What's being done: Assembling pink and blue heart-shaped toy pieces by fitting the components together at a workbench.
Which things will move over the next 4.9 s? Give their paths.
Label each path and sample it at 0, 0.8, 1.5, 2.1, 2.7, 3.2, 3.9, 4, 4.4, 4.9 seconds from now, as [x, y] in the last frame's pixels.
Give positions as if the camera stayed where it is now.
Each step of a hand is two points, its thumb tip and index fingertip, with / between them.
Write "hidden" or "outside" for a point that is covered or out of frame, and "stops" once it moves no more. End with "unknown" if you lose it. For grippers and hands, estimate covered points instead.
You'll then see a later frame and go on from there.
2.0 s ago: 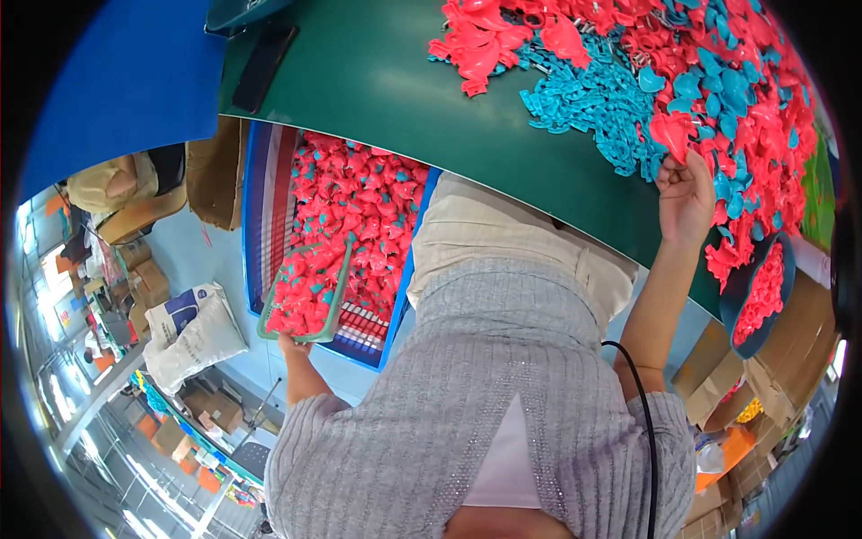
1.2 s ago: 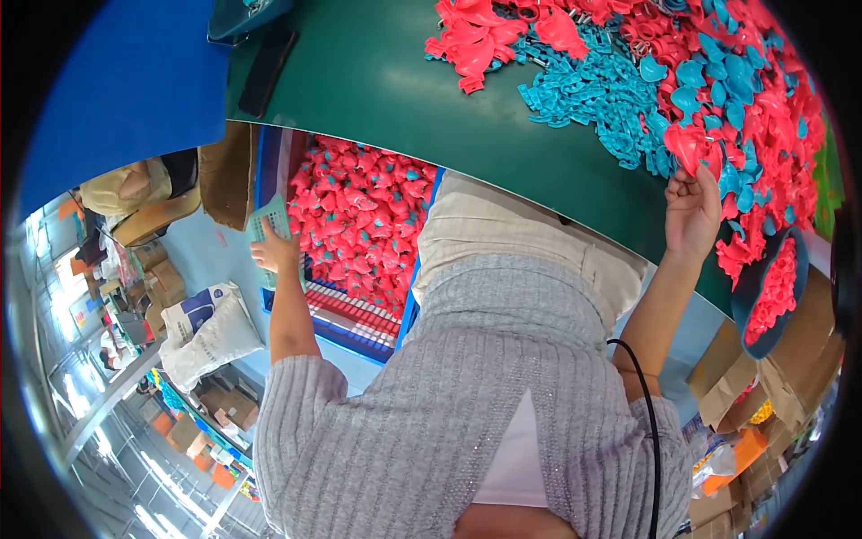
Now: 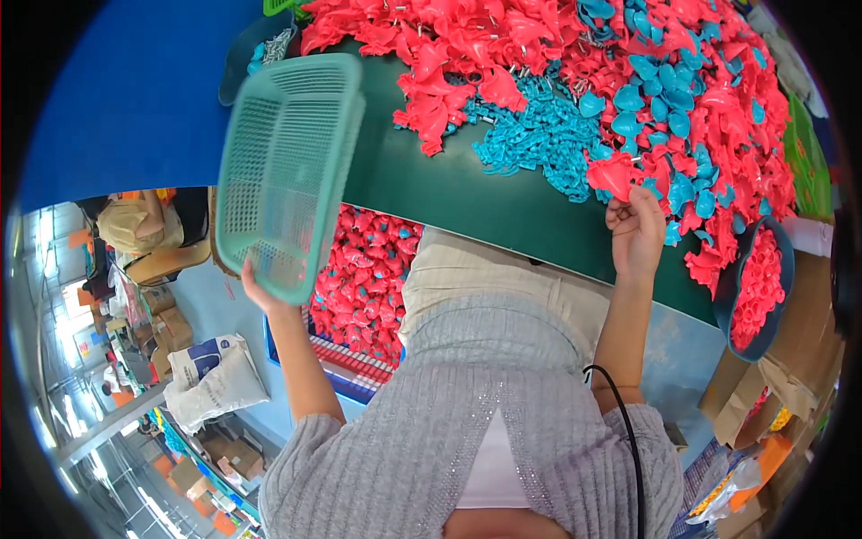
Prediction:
green mesh basket: [287, 175] [326, 122] stops
pink toy half with metal pin: [613, 175] [609, 170] [593, 156] [602, 168] [558, 167] [525, 140] [572, 151] [579, 152] [590, 157] [591, 155]
blue oval shell piece: [591, 104] [591, 104] [591, 104] [591, 104] [591, 104] [563, 118] [586, 172] [587, 171] [584, 165] [580, 166]
left hand: [247, 262]/[262, 238] [169, 179]/[165, 178] [167, 186]/[166, 182] [152, 177]/[138, 186] [552, 157]/[563, 153] [532, 132]/[536, 125] [543, 123]/[582, 132] [549, 124]/[587, 134] [559, 132]/[595, 139] [553, 131]/[596, 138]
right hand: [638, 194]/[630, 188] [634, 186]/[627, 180] [619, 168]/[611, 165] [626, 181]/[620, 175] [592, 163]/[589, 159] [581, 143]/[578, 131] [586, 193]/[588, 180] [586, 191]/[589, 180] [585, 181]/[591, 178] [588, 179]/[591, 175]

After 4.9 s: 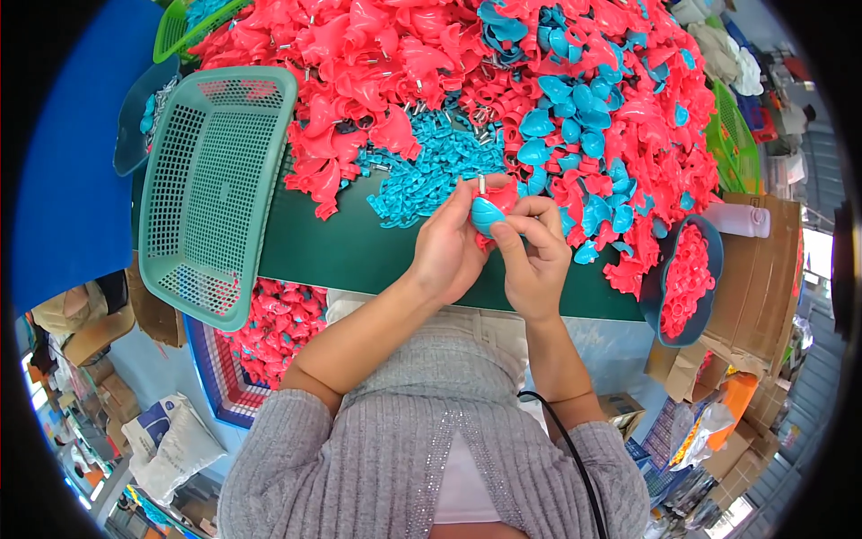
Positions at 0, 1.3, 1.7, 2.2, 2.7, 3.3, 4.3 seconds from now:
pink toy half with metal pin: [497, 201] [401, 208] [422, 201] [433, 198] [440, 186] [470, 214] [442, 220]
blue oval shell piece: [486, 216] [388, 224] [406, 219] [418, 211] [427, 203] [451, 215] [425, 222]
small blue spiked insert: hidden hidden hidden [472, 155] [481, 175] hidden hidden
left hand: [454, 180]/[503, 179] [370, 194]/[403, 191] [400, 186]/[421, 184] [415, 178]/[433, 180] [428, 168]/[442, 166] [430, 173]/[477, 186] [405, 192]/[442, 199]
right hand: [495, 228]/[498, 223] [472, 176]/[473, 159] [459, 162]/[459, 149] [474, 163]/[478, 152] [486, 181]/[487, 170] [496, 202]/[497, 184] [517, 164]/[532, 158]

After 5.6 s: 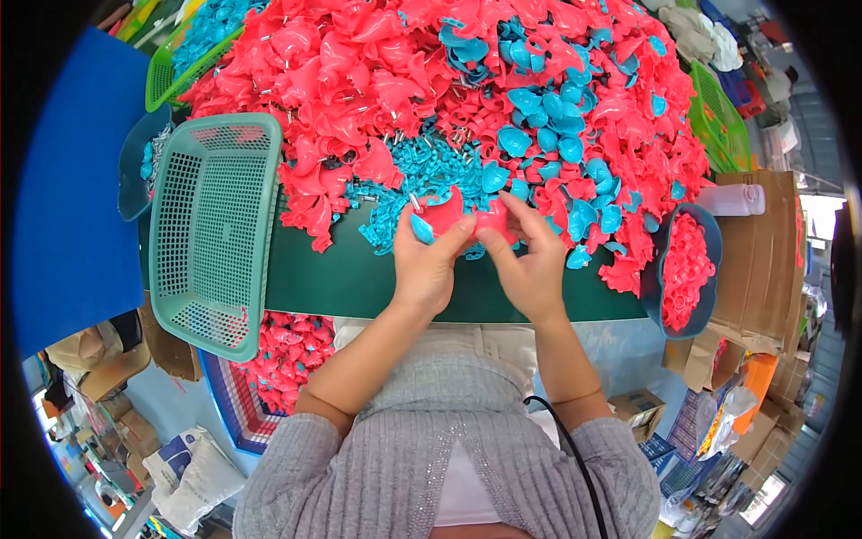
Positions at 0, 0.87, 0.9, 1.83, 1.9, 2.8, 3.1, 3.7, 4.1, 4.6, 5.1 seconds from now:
pink toy half with metal pin: [442, 216] [455, 249] [457, 248] [475, 247] [474, 250] [443, 226] [440, 231] [411, 230] [383, 184] [396, 187] [407, 197]
blue oval shell piece: [422, 229] [450, 254] [452, 254] [450, 261] [451, 262] [439, 232] [433, 240] [397, 217] [377, 204] [389, 209] [400, 221]
pink toy cover half: [493, 222] [466, 251] [468, 251] [479, 250] [478, 252] [451, 223] [447, 228] [415, 229] [386, 185] [397, 186] [407, 194]
left hand: [470, 223]/[441, 201] [418, 226]/[461, 216] [420, 228]/[463, 217] [489, 265]/[484, 229] [489, 266]/[482, 231] [431, 216]/[444, 200] [441, 231]/[452, 207] [413, 207]/[419, 203] [355, 163]/[393, 173] [361, 168]/[397, 167] [368, 180]/[404, 178]
right hand: [493, 226]/[502, 196] [457, 283]/[464, 221] [458, 285]/[465, 222] [497, 261]/[486, 214] [503, 242]/[486, 207] [456, 242]/[448, 192] [460, 252]/[450, 196] [445, 217]/[445, 175] [463, 146]/[466, 136] [435, 223]/[446, 186] [432, 230]/[458, 221]

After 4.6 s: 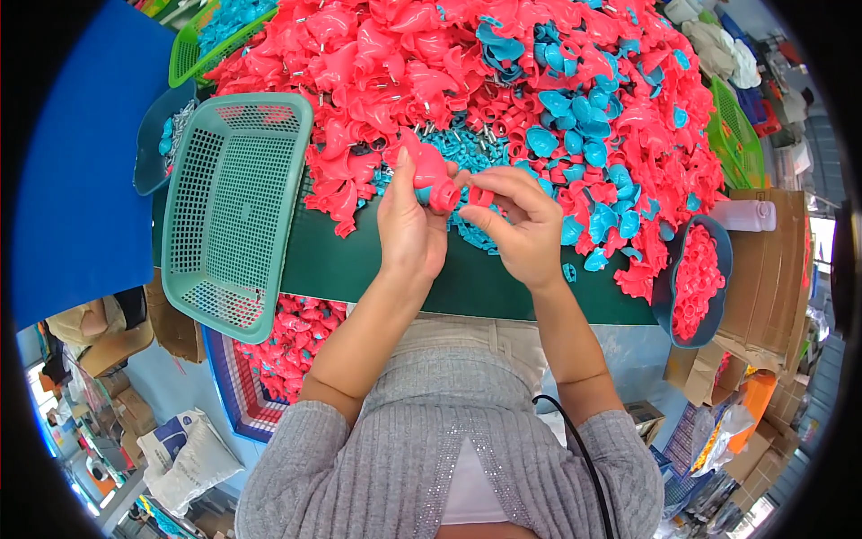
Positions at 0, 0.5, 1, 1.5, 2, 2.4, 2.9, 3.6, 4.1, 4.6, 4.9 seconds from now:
pink toy half with metal pin: [431, 175] [442, 185] [439, 199] [408, 214] [389, 218] [261, 193] [223, 175] stops
blue oval shell piece: [424, 195] [434, 207] hidden hidden hidden [261, 202] [222, 164] stops
pink toy cover half: [432, 174] [442, 182] [442, 196] [409, 214] [392, 218] [260, 190] [223, 177] stops
small pink ring: [480, 198] [478, 206] [463, 231] [438, 238] [411, 246] [327, 213] [230, 176] stops
pink toy half with metal pin: hidden hidden hidden hidden hidden [435, 81] [436, 213] [460, 223] [478, 234] [478, 244] [452, 219]
small blue spiked insert: hidden hidden hidden hidden hidden hidden [456, 180] [480, 209] [471, 206] [463, 203] [458, 201]
left hand: [395, 154]/[429, 157] [402, 166]/[437, 168] [414, 184]/[436, 184] [405, 205]/[401, 201] [384, 208]/[376, 196] [271, 168]/[222, 168] [429, 206]/[427, 189] [473, 223]/[466, 212] [489, 234]/[484, 221] [486, 248]/[482, 233] [464, 219]/[459, 204]
right hand: [466, 214]/[480, 179] [463, 220]/[490, 213] [453, 244]/[473, 204] [436, 250]/[444, 217] [412, 266]/[414, 221] [455, 94]/[442, 69] [466, 189]/[461, 180] [490, 217]/[486, 201] [497, 229]/[499, 219] [492, 242]/[492, 233] [521, 197]/[526, 182]

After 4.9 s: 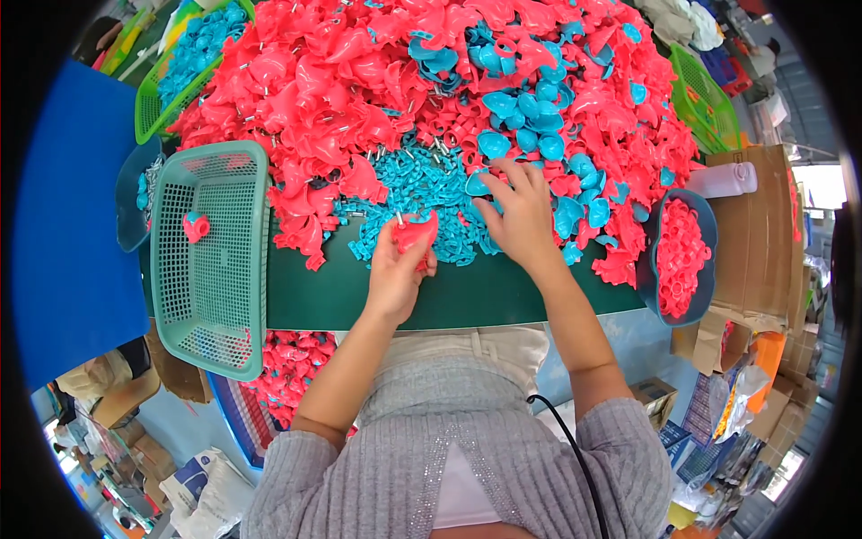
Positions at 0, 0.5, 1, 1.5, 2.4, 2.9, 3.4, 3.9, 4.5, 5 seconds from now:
pink toy half with metal pin: [415, 237] [437, 216] [448, 216] [452, 219] [454, 217] [454, 222] [429, 241] [429, 233] [438, 216] [444, 249]
small blue spiked insert: [419, 218] [437, 197] [444, 201] [450, 204] [452, 204] [453, 210] [424, 221] [426, 214] [434, 201] hidden
blue oval shell piece: [480, 183] [446, 226] [444, 233] [449, 236] [452, 234] [445, 241] [417, 255] [408, 237] [424, 230] [434, 248]
pink toy cover half: hidden hidden hidden hidden hidden hidden hidden [604, 145] [480, 220] [456, 249]
left hand: [426, 236]/[421, 221] [403, 206]/[438, 193] [405, 214]/[440, 193] [412, 214]/[447, 193] [415, 213]/[454, 191] [410, 217]/[453, 200] [408, 229]/[433, 221] [436, 230]/[435, 214] [469, 228]/[441, 201] [389, 205]/[455, 205]
right hand: [481, 204]/[484, 189] [457, 244]/[450, 240] [453, 249]/[454, 241] [459, 249]/[461, 245] [462, 249]/[462, 243] [454, 257]/[457, 248] [589, 173]/[597, 164] [613, 132]/[603, 129] [473, 236]/[478, 200] [453, 282]/[445, 233]

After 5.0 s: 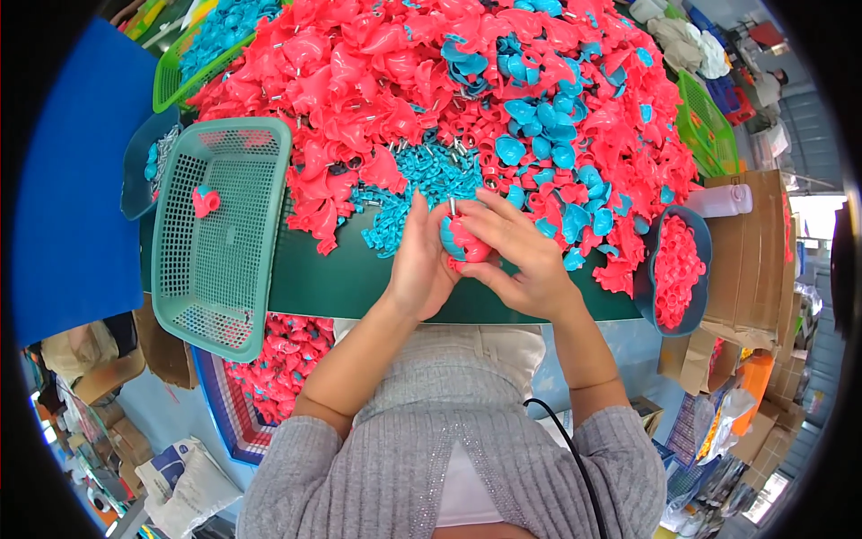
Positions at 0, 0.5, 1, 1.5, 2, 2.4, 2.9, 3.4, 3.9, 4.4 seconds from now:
pink toy half with metal pin: [462, 239] [469, 242] [467, 241] [468, 249] [480, 247] [445, 244] [384, 183] [443, 160] [443, 171] [386, 226]
small blue spiked insert: hidden hidden hidden [479, 228] [488, 233] [444, 227] hidden hidden hidden [368, 213]
blue oval shell piece: [450, 239] [460, 245] [453, 239] [453, 259] [455, 265] [450, 239] [445, 209] [441, 184] hidden hidden
pink toy cover half: [473, 240] [481, 243] [477, 244] [472, 252] [483, 250] [448, 245] [386, 183] [445, 157] [445, 168] [389, 226]
small pink ring: hidden hidden hidden hidden hidden hidden [500, 159] [469, 189] [468, 202] [412, 241]
left hand: [412, 192]/[472, 200] [415, 205]/[481, 210] [462, 234]/[474, 212] [484, 273]/[476, 216] [490, 263]/[484, 224] [452, 239]/[446, 222] [361, 175]/[386, 175] [418, 147]/[450, 149] [422, 166]/[456, 160] [376, 216]/[379, 203]
right hand: [468, 272]/[467, 222] [474, 274]/[475, 220] [473, 273]/[475, 222] [478, 287]/[480, 249] [507, 247]/[495, 220] [464, 214]/[453, 213] [503, 168]/[499, 161] [472, 202]/[480, 176] [468, 219]/[481, 196] [413, 250]/[415, 211]

